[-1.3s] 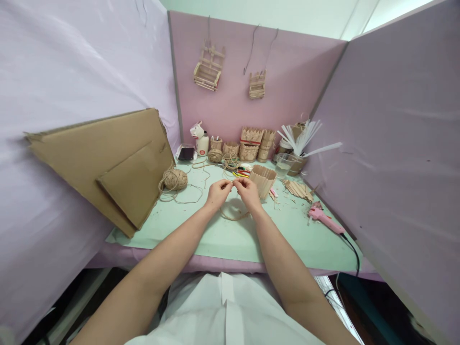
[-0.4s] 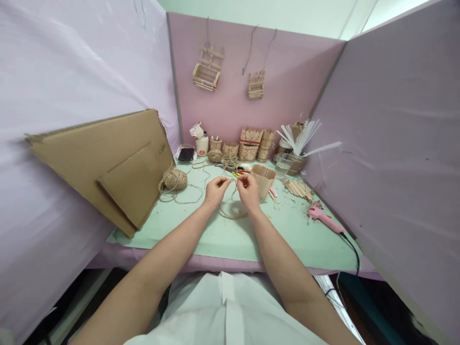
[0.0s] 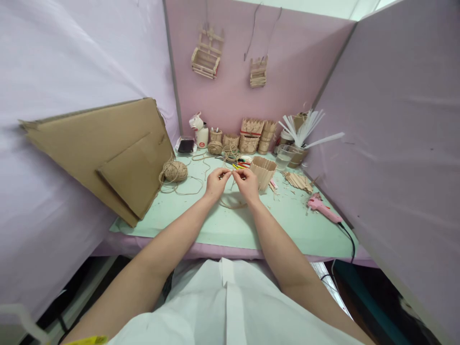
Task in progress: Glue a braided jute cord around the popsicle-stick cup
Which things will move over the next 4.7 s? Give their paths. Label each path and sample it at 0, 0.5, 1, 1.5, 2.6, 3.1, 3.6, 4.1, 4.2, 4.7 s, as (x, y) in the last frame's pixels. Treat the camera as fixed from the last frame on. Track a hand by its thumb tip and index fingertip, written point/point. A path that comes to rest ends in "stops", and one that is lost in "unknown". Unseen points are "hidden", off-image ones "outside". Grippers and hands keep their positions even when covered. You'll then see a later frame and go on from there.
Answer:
left hand: (230, 172)/(232, 173) (231, 175)/(232, 176) (231, 174)/(231, 176) (234, 176)/(234, 181) (239, 176)/(240, 181) (234, 174)/(235, 178) (237, 174)/(236, 179) (232, 172)/(233, 175) (231, 173)/(233, 175) (233, 176)/(236, 178)
right hand: (234, 172)/(233, 174) (235, 174)/(234, 175) (232, 176)/(232, 177) (234, 171)/(234, 173) (246, 164)/(245, 169) (235, 172)/(233, 172) (240, 171)/(238, 174) (236, 174)/(236, 167) (235, 174)/(234, 169) (238, 171)/(235, 172)

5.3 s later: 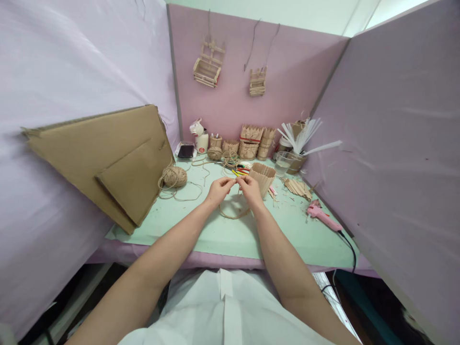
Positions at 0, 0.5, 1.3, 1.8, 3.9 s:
braided jute cord: (226, 217) (225, 215) (226, 208) (226, 206) (234, 178)
left hand: (235, 181)/(236, 184) (237, 180)/(237, 185) (232, 175)/(231, 178) (231, 174)/(230, 177) (230, 176)/(229, 181)

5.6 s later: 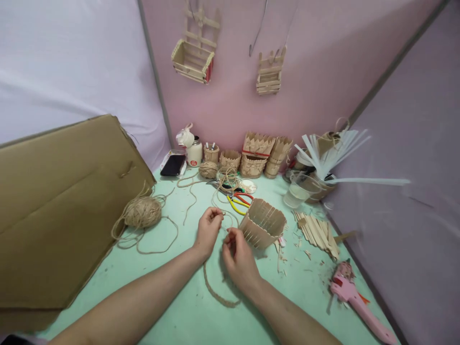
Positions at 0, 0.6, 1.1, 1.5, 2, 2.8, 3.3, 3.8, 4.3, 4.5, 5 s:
braided jute cord: (211, 288) (222, 224) (207, 294) (207, 299) (202, 302) (201, 308) (202, 306) (202, 305) (201, 299) (201, 301) (199, 303)
left hand: (222, 216)/(221, 215) (213, 218)/(210, 222) unknown
right hand: (227, 244)/(226, 233) (230, 247)/(226, 238) (229, 246)/(227, 236) (227, 247)/(223, 239) (233, 232)/(231, 228) (229, 229)/(227, 228) (232, 231)/(230, 230) (231, 232)/(229, 230) (231, 232)/(228, 230) (231, 232)/(231, 230) (230, 236)/(227, 234)

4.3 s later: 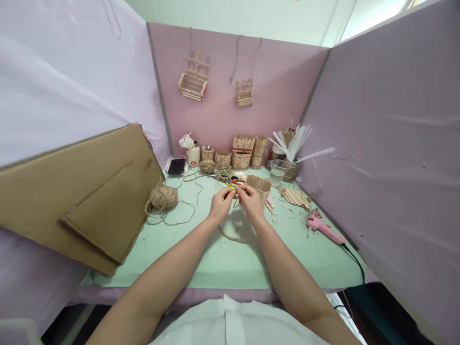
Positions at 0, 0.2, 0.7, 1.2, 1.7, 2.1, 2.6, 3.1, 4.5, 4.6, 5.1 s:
braided jute cord: (225, 236) (225, 236) (224, 236) (224, 234) (224, 238) (223, 239) (219, 237) (220, 233) (233, 191) (237, 190) (261, 174)
left hand: (235, 191)/(237, 194) (235, 191)/(236, 191) (235, 192)/(238, 191) (236, 190)/(235, 190) (237, 190)/(236, 190) (235, 191)/(235, 193) (235, 189)/(235, 191) (240, 194)/(241, 201) (223, 175)/(223, 173) (220, 172)/(220, 170) (238, 164)/(237, 162)
right hand: (238, 188)/(236, 190) (238, 188)/(237, 189) (238, 189)/(235, 191) (237, 189)/(236, 193) (237, 190)/(235, 191) (237, 190)/(236, 193) (237, 188)/(236, 192) (243, 187)/(243, 191) (243, 206)/(241, 205) (254, 204)/(252, 208) (283, 180)/(280, 184)

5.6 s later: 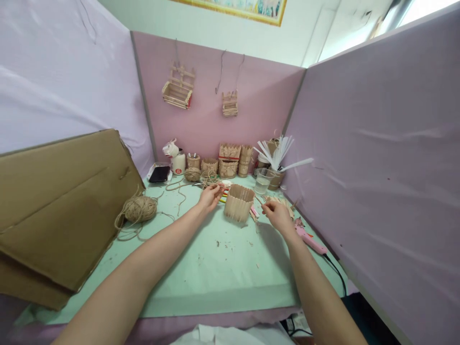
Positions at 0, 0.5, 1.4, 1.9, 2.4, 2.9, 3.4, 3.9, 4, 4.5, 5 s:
braided jute cord: (245, 188) (242, 189) (242, 190) (220, 166) (180, 247) (171, 255) (175, 252) (181, 250) (182, 251) (173, 256) (172, 265)
left hand: (222, 186)/(221, 185) (227, 194)/(225, 193) (224, 195)/(225, 195) (206, 164)/(208, 164) (210, 200)/(210, 201) (208, 207)/(205, 214) (207, 206)/(203, 212) (205, 211)/(202, 216) (205, 212)/(203, 218) (205, 201)/(206, 203) (207, 207)/(211, 207)
right hand: (263, 205)/(262, 210) (249, 209)/(255, 216) (249, 207)/(252, 211) (244, 204)/(245, 208) (212, 195)/(211, 194) (207, 207)/(207, 215) (208, 206)/(207, 216) (216, 202)/(212, 206) (216, 201)/(213, 208) (211, 205)/(217, 197) (211, 209)/(208, 205)

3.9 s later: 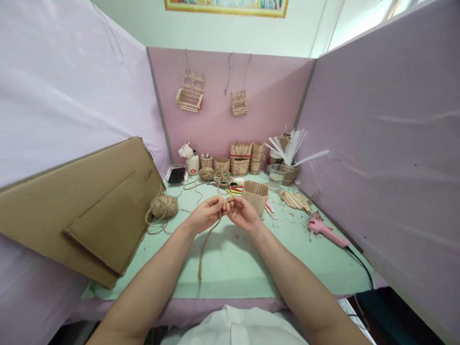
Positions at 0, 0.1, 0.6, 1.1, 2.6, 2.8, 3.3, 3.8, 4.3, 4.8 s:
braided jute cord: (206, 240) (206, 240) (198, 245) (198, 253) (198, 247) (198, 248) (197, 252) (196, 256) stops
left hand: (225, 203)/(222, 209) (226, 204)/(223, 211) (222, 196)/(223, 198) (225, 201)/(229, 201) (229, 204)/(228, 208) (229, 203)/(229, 207) (226, 202)/(228, 205) (225, 204)/(228, 207) (224, 206)/(227, 208) (224, 202)/(225, 204)
right hand: (233, 197)/(230, 200) (232, 196)/(231, 202) (228, 200)/(233, 193) (229, 203)/(226, 199) (229, 198)/(228, 200) (229, 197)/(228, 201) (227, 202)/(228, 202) stops

